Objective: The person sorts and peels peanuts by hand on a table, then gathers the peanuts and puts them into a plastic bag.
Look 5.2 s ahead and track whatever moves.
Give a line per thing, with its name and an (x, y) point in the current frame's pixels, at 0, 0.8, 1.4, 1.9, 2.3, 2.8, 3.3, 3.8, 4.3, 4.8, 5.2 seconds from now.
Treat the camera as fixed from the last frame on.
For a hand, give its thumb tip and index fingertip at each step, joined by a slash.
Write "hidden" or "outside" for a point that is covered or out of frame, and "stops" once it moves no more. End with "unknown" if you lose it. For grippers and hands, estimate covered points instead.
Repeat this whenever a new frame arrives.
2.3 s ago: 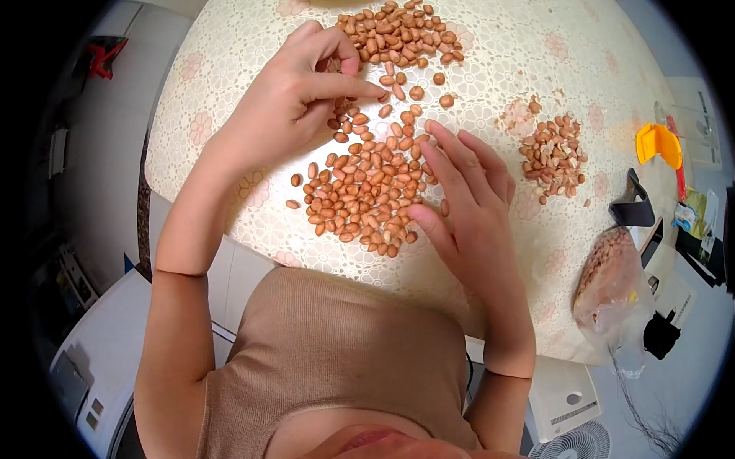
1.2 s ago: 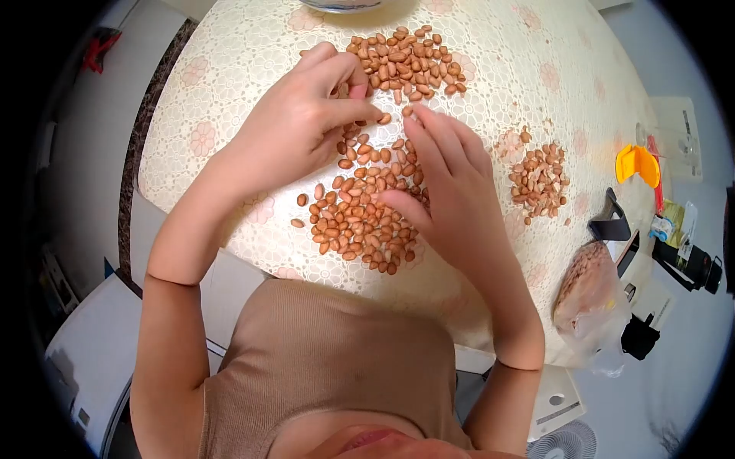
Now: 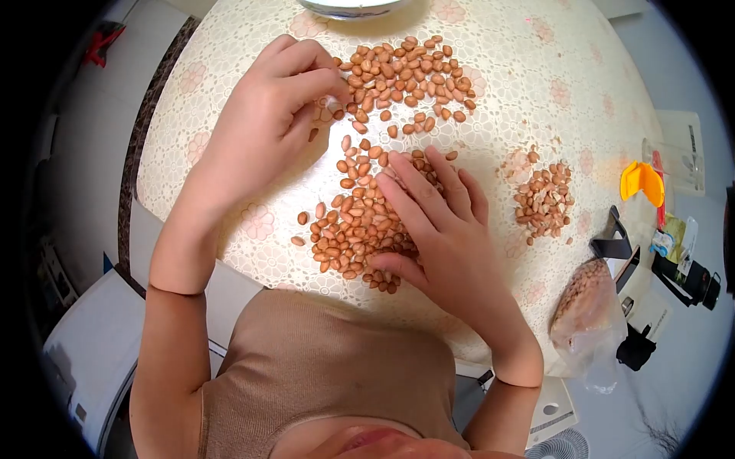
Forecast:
left hand: (317, 105)/(335, 95) (306, 111)/(352, 98) (300, 114)/(344, 103) (295, 103)/(338, 82) (304, 102)/(329, 89) (316, 139)/(354, 126) (315, 160)/(350, 165) (279, 197)/(330, 194) (305, 210)/(345, 210) (283, 214)/(317, 214) (290, 193)/(329, 181)
right hand: (377, 261)/(391, 180) (365, 212)/(386, 132) (366, 201)/(379, 126) (376, 198)/(388, 136) (395, 193)/(411, 136) (390, 207)/(389, 149) (417, 271)/(415, 236) (479, 244)/(480, 242) (476, 253)/(490, 285) (466, 257)/(485, 292) (464, 259)/(483, 293)

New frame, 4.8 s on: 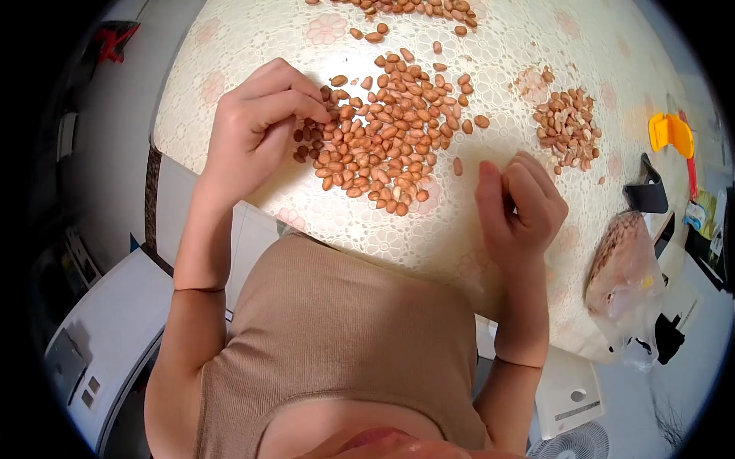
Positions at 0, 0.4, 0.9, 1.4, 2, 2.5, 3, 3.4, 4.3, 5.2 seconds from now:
left hand: (280, 116)/(314, 114) (288, 96)/(326, 80) (342, 49)/(387, 19) (357, 58)/(402, 38) (337, 56)/(365, 47) (319, 40)/(335, 37) (327, 42)/(336, 42) (317, 45)/(333, 46) (316, 43)/(332, 44) (323, 45)/(331, 44)
right hand: (481, 162)/(506, 203) (479, 164)/(505, 203) (476, 157)/(502, 192) (430, 93)/(439, 56) (416, 34)/outside (399, 142)/(429, 60) (436, 62)/(456, 28) (444, 18)/(454, 13) (445, 16)/(451, 3) (463, 47)/(473, 14)

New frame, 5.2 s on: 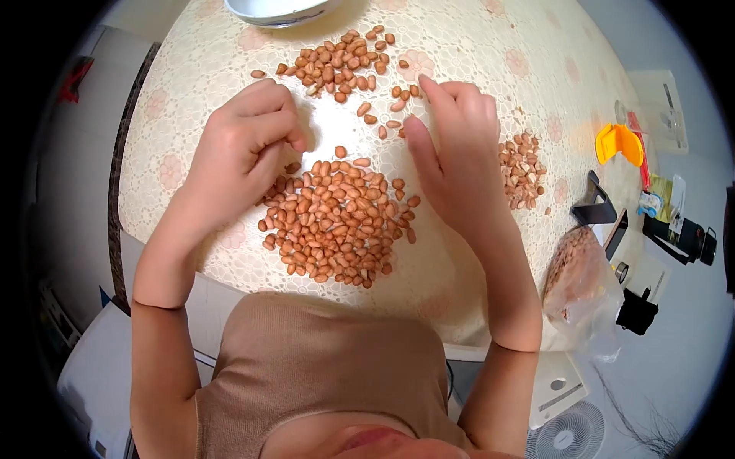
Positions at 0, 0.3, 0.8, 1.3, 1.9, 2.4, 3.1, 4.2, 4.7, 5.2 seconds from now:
peanut kernel: hidden hidden hidden hidden hidden (373, 96) (367, 95) (344, 145) (329, 159) (336, 155)
left hand: (276, 142)/(284, 143) (271, 144)/(286, 145) (279, 139)/(288, 143) (276, 136)/(283, 140) (265, 133)/(274, 138) (273, 133)/(280, 139) (277, 136)/(292, 135) (334, 167)/(348, 143) (320, 172)/(338, 157) (325, 160)/(345, 152)
right hand: (411, 126)/(422, 88) (384, 159)/(376, 119) (418, 171)/(411, 138) (366, 159)/(350, 116) (342, 155)/(355, 73) (363, 202)/(371, 120) (361, 110)/(369, 96) (338, 148)/(338, 173) (335, 156)/(337, 188) (356, 149)/(334, 177)

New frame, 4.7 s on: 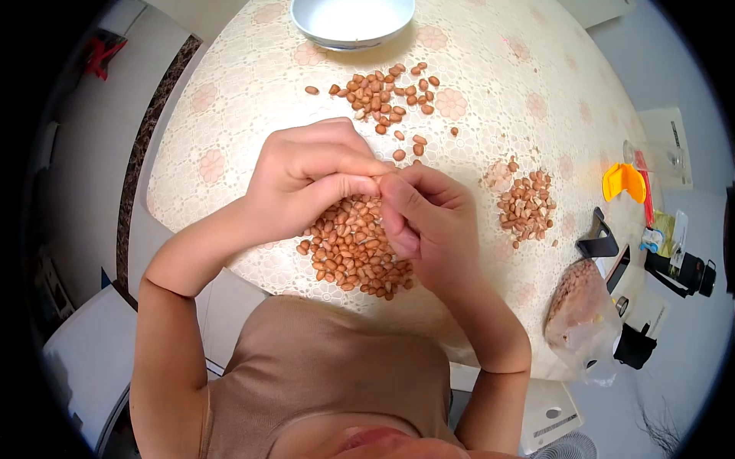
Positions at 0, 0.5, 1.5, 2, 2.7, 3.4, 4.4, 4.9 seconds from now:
peanut kernel: (381, 178) (387, 175) (392, 176) (389, 192) (386, 193) (390, 188) (384, 178) (385, 180)
left hand: (372, 187)/(389, 177) (377, 179)/(393, 174) (368, 177)/(384, 175) (375, 194)/(384, 186) (371, 195)/(375, 194) (371, 189)/(379, 186) (368, 189)/(370, 186) (368, 186)/(376, 175)
right hand: (388, 176)/(385, 203) (405, 173)/(383, 193) (390, 186)/(389, 186) (394, 200)/(404, 197) (389, 205)/(399, 200) (398, 196)/(395, 199) (390, 193)/(393, 181) (391, 196)/(391, 186)

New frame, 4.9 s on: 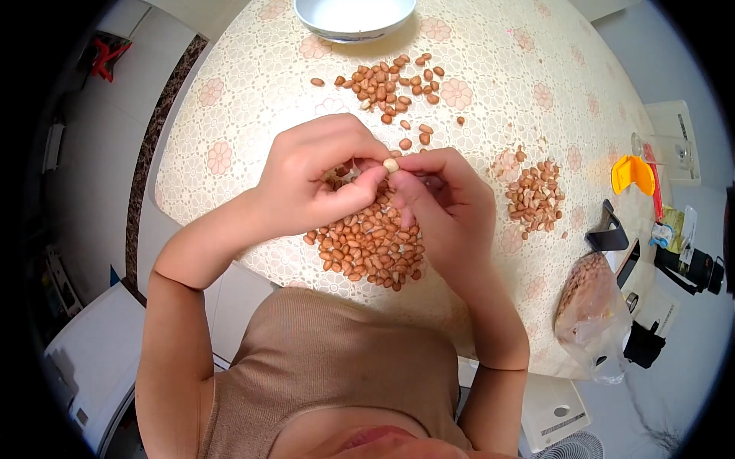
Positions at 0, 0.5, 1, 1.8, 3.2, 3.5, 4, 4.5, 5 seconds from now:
peanut kernel: (390, 165) (395, 168) (399, 174) (395, 173) (397, 177) (395, 179) (391, 167) (390, 167) (403, 184)
left hand: (373, 171)/(382, 161) (379, 174)/(392, 157) (380, 180)/(397, 163) (381, 179)/(397, 164) (382, 182)/(396, 168) (380, 183)/(394, 171) (372, 151)/(383, 157) (377, 170)/(395, 160) (389, 186)/(409, 165)
right hand: (396, 182)/(396, 172) (399, 176)/(387, 163) (391, 185)/(398, 177) (402, 174)/(394, 175) (391, 189)/(404, 188) (389, 190)/(404, 189) (400, 184)/(392, 167) (399, 179)/(390, 175) (409, 173)/(389, 182)

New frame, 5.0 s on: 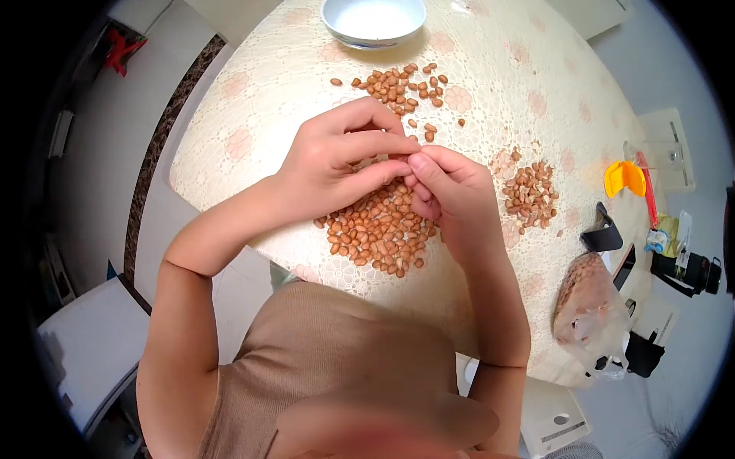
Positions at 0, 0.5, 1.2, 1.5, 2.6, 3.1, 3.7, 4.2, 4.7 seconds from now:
partly skinned peanut kernel: (378, 103) (378, 103) (378, 103) (378, 103) (378, 103) (377, 103) (392, 143) (418, 181) (415, 188)
left hand: (400, 165)/(418, 145) (123, 172)/(126, 168) (154, 188)/(161, 184) (232, 127)/(240, 121) (329, 92)/(350, 74) (361, 94)/(362, 84) (387, 146)/(396, 131) (412, 182)/(437, 146) (407, 185)/(424, 170)
right hand: (417, 156)/(399, 164) (445, 174)/(419, 152) (455, 184)/(442, 163) (471, 220)/(461, 198) (482, 218)/(474, 202) (481, 221)/(474, 203) (449, 223)/(437, 205) (426, 185)/(419, 183) (405, 195)/(420, 194)

